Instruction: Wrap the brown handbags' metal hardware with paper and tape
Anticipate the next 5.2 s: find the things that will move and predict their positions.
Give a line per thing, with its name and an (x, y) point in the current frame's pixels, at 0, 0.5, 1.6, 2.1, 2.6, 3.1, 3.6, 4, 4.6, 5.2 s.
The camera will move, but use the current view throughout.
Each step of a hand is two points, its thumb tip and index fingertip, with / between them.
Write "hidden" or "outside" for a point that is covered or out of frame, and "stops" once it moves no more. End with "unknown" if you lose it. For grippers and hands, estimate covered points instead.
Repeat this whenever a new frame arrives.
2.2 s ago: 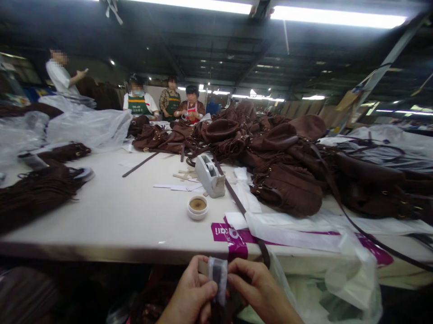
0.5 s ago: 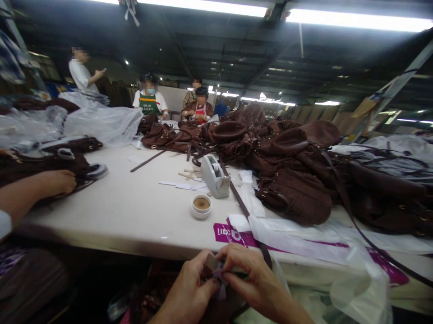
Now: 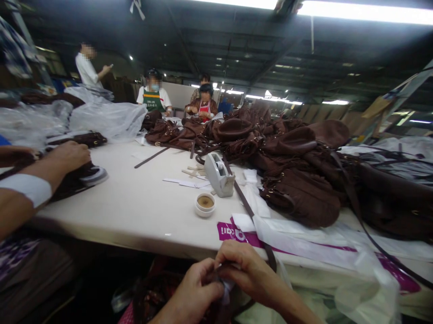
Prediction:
brown fringed handbag: (196, 306) (186, 301) (179, 304) (177, 294) (178, 297) (180, 297) (182, 291) (184, 290) (188, 291) (189, 293)
translucent white paper wrap: (225, 288) (217, 280) (213, 279) (205, 270) (205, 258) (209, 261) (203, 260) (204, 261) (206, 268) (209, 265)
left hand: (221, 293)/(228, 279) (224, 270)/(222, 277) (215, 264)/(212, 281) (208, 254)/(216, 258) (211, 263)/(215, 268) (212, 259)/(216, 262) (203, 255)/(209, 257) (205, 254)/(210, 257) (206, 252)/(217, 263) (210, 257)/(214, 255)
right hand: (222, 271)/(219, 277) (210, 261)/(207, 275) (199, 262)/(197, 269) (206, 255)/(198, 266) (206, 269)/(206, 269) (208, 260)/(216, 257) (207, 258)/(212, 255) (207, 256)/(219, 257) (212, 264)/(225, 265) (215, 262)/(219, 268)

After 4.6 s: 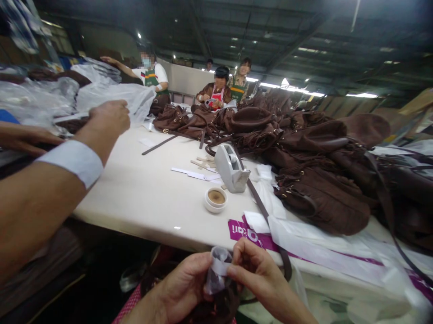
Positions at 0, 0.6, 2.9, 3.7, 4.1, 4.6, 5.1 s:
brown fringed handbag: (198, 293) (199, 296) (200, 263) (202, 286) (207, 289) stops
translucent white paper wrap: (218, 269) (220, 266) (207, 245) (212, 245) (212, 249) stops
left hand: (218, 253)/(229, 264) (224, 260)/(227, 256) (207, 237)/(210, 243) (215, 239)/(212, 241) (217, 242)/(212, 245) (217, 242)/(215, 244) (218, 242)/(216, 242)
right hand: (226, 268)/(238, 269) (227, 264)/(232, 270) (246, 179)/(252, 186) (219, 247)/(227, 260) (217, 246)/(229, 259) (223, 247)/(223, 234) (229, 255)/(224, 262)

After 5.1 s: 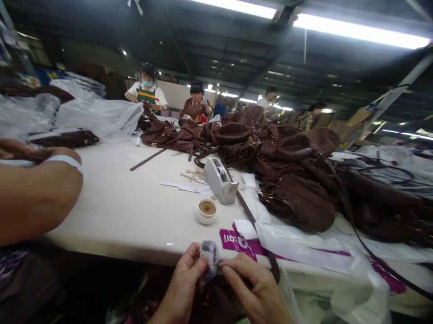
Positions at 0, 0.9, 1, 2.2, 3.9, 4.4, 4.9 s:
brown fringed handbag: (206, 304) (197, 316) (195, 319) (202, 315) (210, 287) (204, 310) outside
translucent white paper wrap: (209, 260) (223, 279) (221, 279) (219, 275) (217, 257) (235, 264) (256, 273)
left hand: (212, 254)/(210, 254) (207, 284)/(217, 267) (206, 280)/(216, 268) (210, 265)/(204, 275) (219, 300)/(216, 260) unknown
right hand: (223, 265)/(218, 274) (226, 270)/(222, 281) (226, 272)/(220, 280) (222, 270)/(216, 278) (220, 253)/(214, 259) unknown

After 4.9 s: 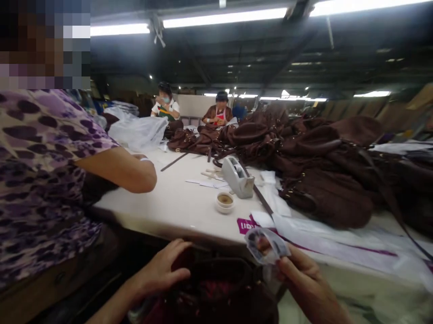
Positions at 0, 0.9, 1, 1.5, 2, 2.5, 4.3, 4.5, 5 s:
brown fringed handbag: (216, 290) (208, 302) (207, 307) (205, 286) (202, 277) (195, 266) (178, 174) (181, 179) (180, 180)
translucent white paper wrap: (266, 247) (246, 277) (244, 281) (232, 300) hidden hidden (161, 142) (166, 152) (163, 153)
left hand: (187, 281)/(194, 256) (177, 315)/(185, 317) (177, 307)/(181, 318) (181, 256)/(177, 269) (180, 255)/(178, 257) (139, 206)/(157, 205) (161, 161)/(166, 159) (163, 167)/(163, 165) (184, 169)/(181, 173)

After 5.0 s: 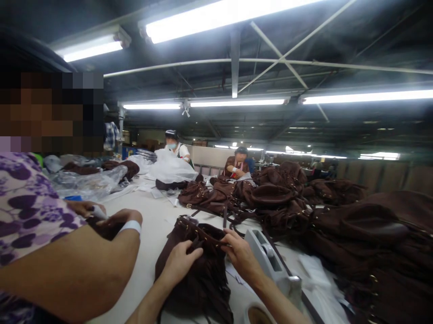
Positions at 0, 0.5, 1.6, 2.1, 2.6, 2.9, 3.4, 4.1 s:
brown fringed handbag: (196, 265) (196, 253) hidden hidden (193, 252) (194, 260) (195, 256) (191, 249)
translucent white paper wrap: (180, 219) (178, 223) hidden hidden (176, 254) (175, 256) (178, 244) (175, 243)
left hand: (203, 248)/(199, 253) (205, 260)/(201, 267) unknown

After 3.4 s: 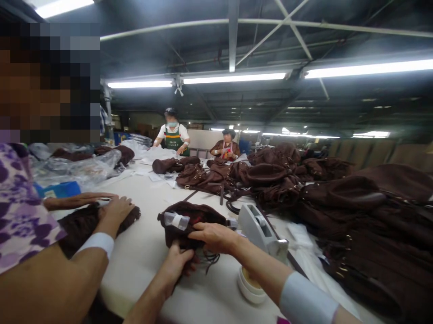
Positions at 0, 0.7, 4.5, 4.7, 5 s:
white paper sheet: hidden outside hidden (288, 318) (217, 287)
right hand: (202, 248)/(188, 241) (309, 233)/(295, 226) unknown

